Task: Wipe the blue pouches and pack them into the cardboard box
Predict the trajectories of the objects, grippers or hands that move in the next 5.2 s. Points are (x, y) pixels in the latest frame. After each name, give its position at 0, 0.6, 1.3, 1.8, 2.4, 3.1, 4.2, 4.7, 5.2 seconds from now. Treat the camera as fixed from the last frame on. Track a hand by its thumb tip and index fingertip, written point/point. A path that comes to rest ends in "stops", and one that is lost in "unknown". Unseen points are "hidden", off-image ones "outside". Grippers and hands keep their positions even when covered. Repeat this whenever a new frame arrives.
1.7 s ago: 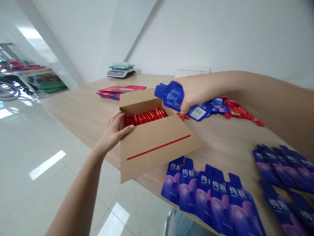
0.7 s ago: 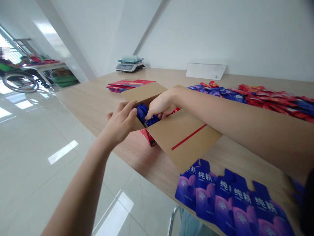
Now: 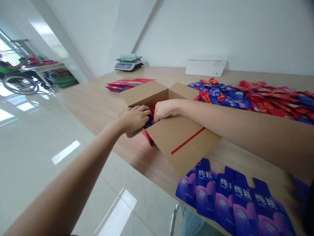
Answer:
bunch of blue pouches: (150, 121) (150, 112) stops
blue pouch: (187, 186) (187, 186) (187, 177) (192, 175) (184, 178) (174, 185) hidden hidden hidden
blue pouch: (206, 190) (206, 190) (211, 190) (205, 183) (194, 191) (186, 200) hidden hidden hidden
blue pouch: (224, 199) (224, 199) (224, 199) (224, 199) (219, 182) (215, 191) (200, 193) (216, 209) hidden
blue pouch: (243, 206) (243, 206) (243, 206) (243, 206) (243, 206) (243, 206) (250, 188) (243, 199) (220, 208)
left hand: (147, 118)/(149, 120) (113, 125)/(117, 121) (195, 183)/(188, 186) (197, 178)/(205, 178) (211, 203)/(201, 186) (203, 209)/(192, 191) (219, 216)/(205, 186) (219, 203)/(226, 209) (235, 224)/(224, 207)
right hand: (150, 128)/(155, 124) (277, 180)/(254, 182) (213, 221)/(207, 188) (220, 211)/(207, 188) (217, 224)/(213, 196) (232, 220)/(218, 192) (233, 233)/(236, 194) outside outside

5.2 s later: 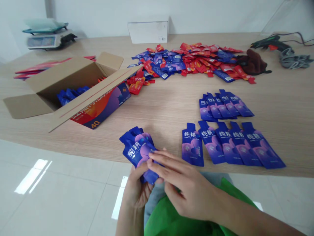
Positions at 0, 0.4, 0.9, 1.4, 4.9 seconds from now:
blue pouch: (142, 156) (138, 156) (151, 158) (173, 138) hidden
blue pouch: (192, 145) (190, 144) (165, 140) (184, 140) hidden
left hand: (151, 161)/(151, 154) (150, 161)/(151, 151) (152, 159)/(159, 144) (180, 158)/(153, 128) (84, 92)/(91, 98)
right hand: (169, 177)/(148, 165) (181, 166)/(182, 150) (182, 167)/(171, 155) (161, 168)/(164, 132) unknown

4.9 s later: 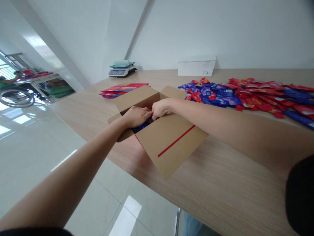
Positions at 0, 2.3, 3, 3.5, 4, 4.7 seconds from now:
blue pouch: outside outside outside outside outside (305, 219)
left hand: (151, 115)/(151, 119) outside outside outside outside outside

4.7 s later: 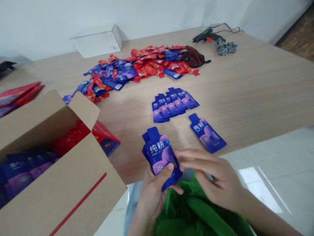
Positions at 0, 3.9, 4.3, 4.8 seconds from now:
blue pouch: (163, 159) (160, 140) stops
dark brown cloth: (194, 57) (194, 52) (184, 139) (183, 138)
left hand: (173, 162)/(169, 157) (169, 144)/(170, 142) (170, 145)/(170, 140) (171, 146)/(163, 141)
right hand: (198, 167)/(180, 165) (200, 46)/(203, 35) (190, 146)/(176, 136) (188, 146)/(175, 138)

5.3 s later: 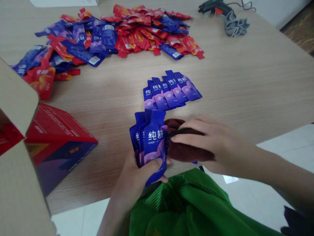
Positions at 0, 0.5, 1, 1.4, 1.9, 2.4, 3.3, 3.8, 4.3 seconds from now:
blue pouch: (155, 146) (146, 144) (136, 160) (155, 162) (155, 152) (158, 152) (166, 153) (159, 154) (152, 155)
blue pouch: (177, 143) (177, 143) (172, 139) (191, 149) stops
dark brown cloth: (186, 143) (193, 148) (203, 150) (214, 153) (184, 167) (198, 164) (250, 152) (202, 16) (185, 28)
left hand: (166, 157)/(157, 147) (157, 156)/(155, 139) (148, 178)/(148, 144) (166, 178)/(158, 163) (166, 167)/(160, 153) (169, 167)/(160, 153) (173, 167)/(165, 154) unknown
right hand: (193, 152)/(174, 144) (189, 161)/(185, 140) (196, 152)/(199, 149) (191, 146)/(202, 147) (186, 165)/(170, 146) (196, 166)/(180, 155) (231, 149)/(219, 144) outside/(208, 22) (188, 48)/(189, 50)

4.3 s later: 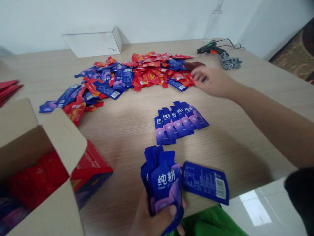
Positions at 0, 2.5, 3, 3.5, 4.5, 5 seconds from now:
blue pouch: (205, 182) (144, 169) (57, 177) (47, 196) (52, 201) (36, 182)
left hand: (179, 205)/(174, 178) outside outside outside (2, 210)/(49, 174) unknown
right hand: (194, 87)/(195, 87) (29, 215)/(50, 136) outside/(24, 165) (19, 208)/(28, 202) (37, 207)/(48, 214) (184, 124)/(177, 125)

